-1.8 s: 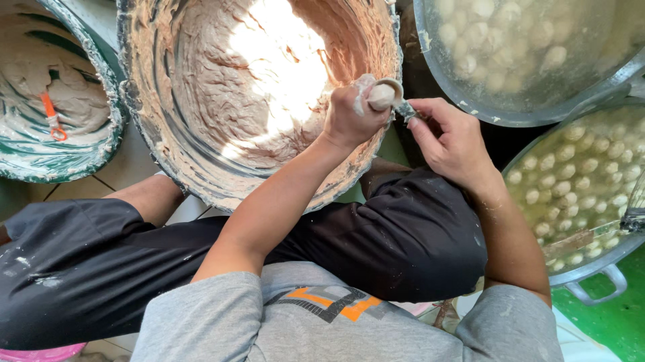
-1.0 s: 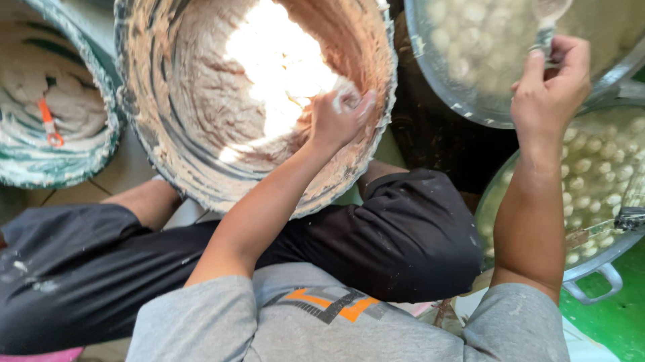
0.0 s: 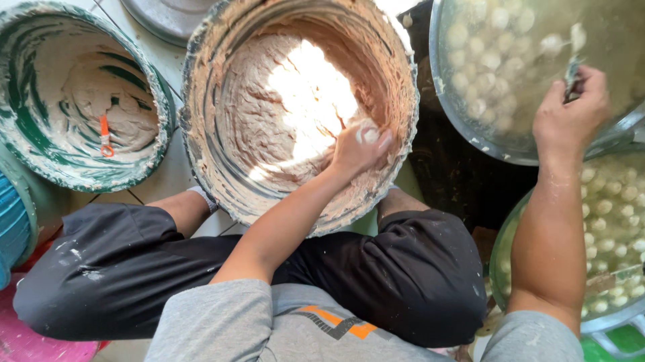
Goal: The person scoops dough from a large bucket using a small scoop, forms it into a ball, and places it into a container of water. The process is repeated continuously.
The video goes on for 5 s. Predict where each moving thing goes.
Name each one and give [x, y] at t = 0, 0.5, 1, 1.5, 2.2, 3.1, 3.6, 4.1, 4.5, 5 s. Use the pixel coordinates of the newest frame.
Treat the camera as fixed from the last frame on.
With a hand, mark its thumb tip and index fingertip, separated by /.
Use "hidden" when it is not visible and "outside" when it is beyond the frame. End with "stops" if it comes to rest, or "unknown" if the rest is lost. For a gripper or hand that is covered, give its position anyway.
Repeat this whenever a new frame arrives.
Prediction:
small metal scoop: [574, 55] [411, 136] hidden hidden [549, 291] hidden hidden hidden hidden outside
long wooden-handled ladle: [613, 280] [613, 280] hidden hidden [571, 298] outside outside outside outside outside
left hand: [389, 133]/[377, 131] [411, 133]/[405, 121] [371, 164]/[355, 152] [359, 176]/[346, 160] [348, 177]/[335, 156] [318, 226]/[302, 208] [324, 229]/[310, 212] [324, 228]/[309, 210] [326, 231]/[311, 212] [329, 228]/[315, 208]
right hand: [558, 87]/[566, 70] [426, 151]/[421, 133] unknown

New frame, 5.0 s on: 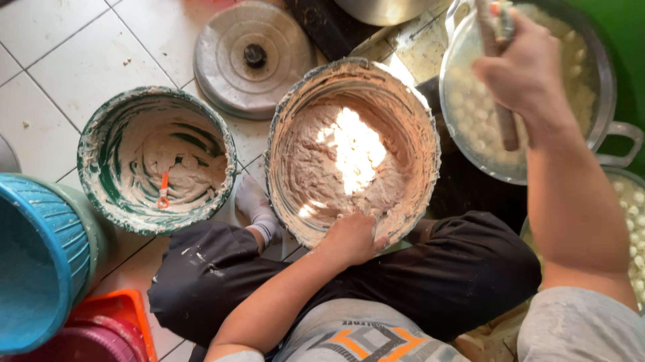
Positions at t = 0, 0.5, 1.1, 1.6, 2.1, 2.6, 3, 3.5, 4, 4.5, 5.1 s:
small metal scoop: [503, 18] [550, 191] [582, 306] [520, 241] [448, 164] [468, 140] [455, 152] [438, 166] [529, 136] [436, 156] [434, 152]
long wooden-handled ladle: [496, 65] [582, 287] [572, 308] [587, 257] [599, 210] stops
left hand: [385, 242]/[368, 230] [370, 228]/[351, 214] [397, 190]/[362, 190] [362, 151]/[356, 137] [426, 167]/[416, 168] [401, 186]/[377, 180] [413, 174]/[399, 176] [428, 166]/[422, 162] [416, 158]/[406, 162] [418, 162]/[410, 158] [415, 156]/[406, 164]
right hand: [489, 69]/[493, 33] [586, 274]/[600, 267] [563, 308]/[594, 313] [572, 253]/[579, 255] [465, 175]/[461, 166] [480, 155]/[476, 147] [538, 133]/[538, 133] [455, 176]/[450, 170] [519, 146]/[518, 141] [451, 165]/[444, 161] [506, 126]/[505, 132]

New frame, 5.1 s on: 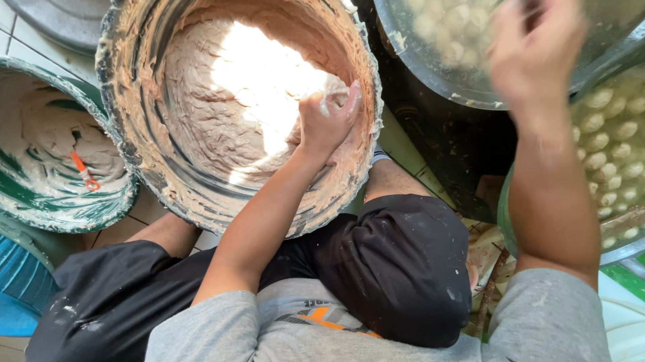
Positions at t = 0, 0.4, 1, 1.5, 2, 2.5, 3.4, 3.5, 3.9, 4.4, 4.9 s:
small metal scoop: [371, 95] [368, 92] [410, 40] [391, 39] outside [366, 100] [372, 103] [375, 100] [376, 102] [378, 104] [510, 14]
left hand: [356, 89]/[346, 102] [363, 89]/[352, 80] [360, 86]/[349, 95] [354, 109]/[332, 113] [364, 99]/[345, 114] [367, 95]/[358, 86] [370, 103]/[366, 91] [361, 96]/[359, 81] [307, 27]/[286, 22] [371, 104]/[358, 99] [343, 96]/[331, 85]
right hand: [500, 18]/[499, 28] [391, 108]/[386, 97] [438, 58]/[438, 50] [410, 67]/[409, 57] outside [390, 116]/[384, 102] [390, 122]/[385, 108] [401, 113]/[395, 102] outside [400, 124]/[399, 106] [503, 43]/[506, 28]

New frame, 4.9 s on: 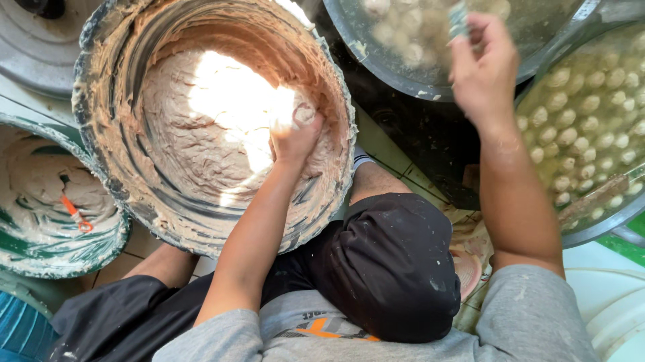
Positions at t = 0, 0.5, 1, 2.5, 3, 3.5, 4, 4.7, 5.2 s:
small metal scoop: [458, 15] [361, 101] [434, 49] [413, 69] [369, 106] [528, 20] [353, 129] [479, 55] [350, 128]
left hand: [318, 109]/[305, 101] [342, 105]/[328, 111] [322, 106]/[308, 108] [343, 110]/[333, 120] [335, 123]/[321, 120] [338, 122]/[332, 131] [353, 125]/[342, 118] [331, 91]/[322, 91] [347, 115]/[338, 118]
right hand: [456, 42]/[456, 28] [388, 119]/[385, 103] [439, 82]/[438, 66] [426, 97]/[428, 87] [395, 120]/[388, 106] [512, 47]/[516, 31] [375, 142]/[364, 128] [473, 91]/[476, 76] [372, 144]/[360, 128]

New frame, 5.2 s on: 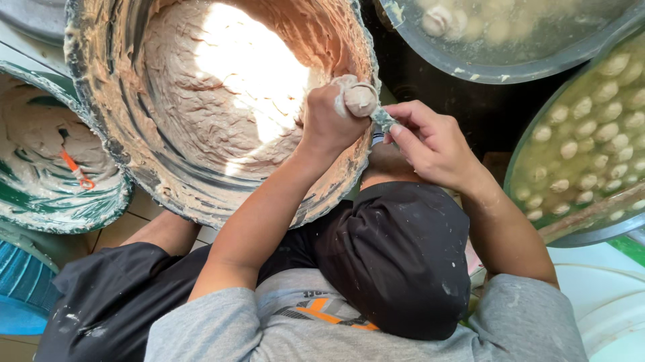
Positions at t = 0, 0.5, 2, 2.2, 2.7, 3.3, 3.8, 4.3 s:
small metal scoop: [373, 110] [549, 16] [372, 113] [391, 104] [461, 47] [417, 33] [377, 80] [410, 38]
left hand: [370, 93]/[359, 95] [347, 93]/[336, 94] [371, 104]/[358, 102] [359, 94]/[347, 103] [354, 92]/[341, 109] [351, 98]/[334, 106] [362, 87]/[346, 91] [337, 86]/[317, 98]
right hand: [395, 129]/[384, 110] [547, 50]/[563, 25] [392, 131]/[385, 112] [413, 121]/[404, 106] [462, 81]/[457, 68] [428, 67]/[423, 43] [405, 99]/[401, 80] [438, 57]/[425, 49]

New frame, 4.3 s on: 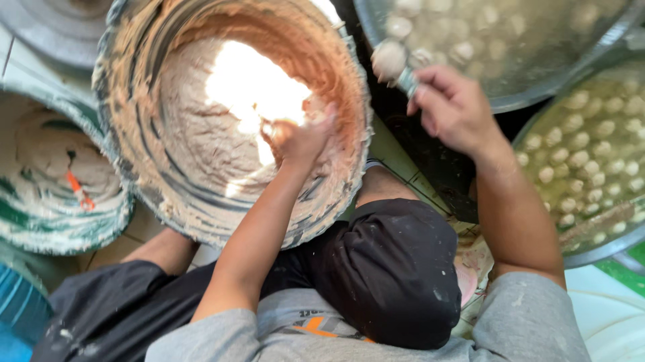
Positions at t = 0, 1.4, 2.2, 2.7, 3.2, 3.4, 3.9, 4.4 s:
small metal scoop: [399, 72] hidden [405, 2] [354, 92] [355, 95] [356, 96] [358, 99] outside
left hand: [334, 112]/[316, 124] [341, 91]/[325, 93] [342, 97]/[328, 98] [356, 90]/[343, 92] [331, 98]/[305, 91] [348, 105]/[339, 92] [362, 97]/[351, 89] [343, 102]/[331, 110]
right hand: [424, 89]/[413, 82] outside/[466, 11] [420, 18]/[421, 0] [377, 108]/[373, 92] outside outside [379, 115]/[374, 99] [478, 14]/[478, 2]

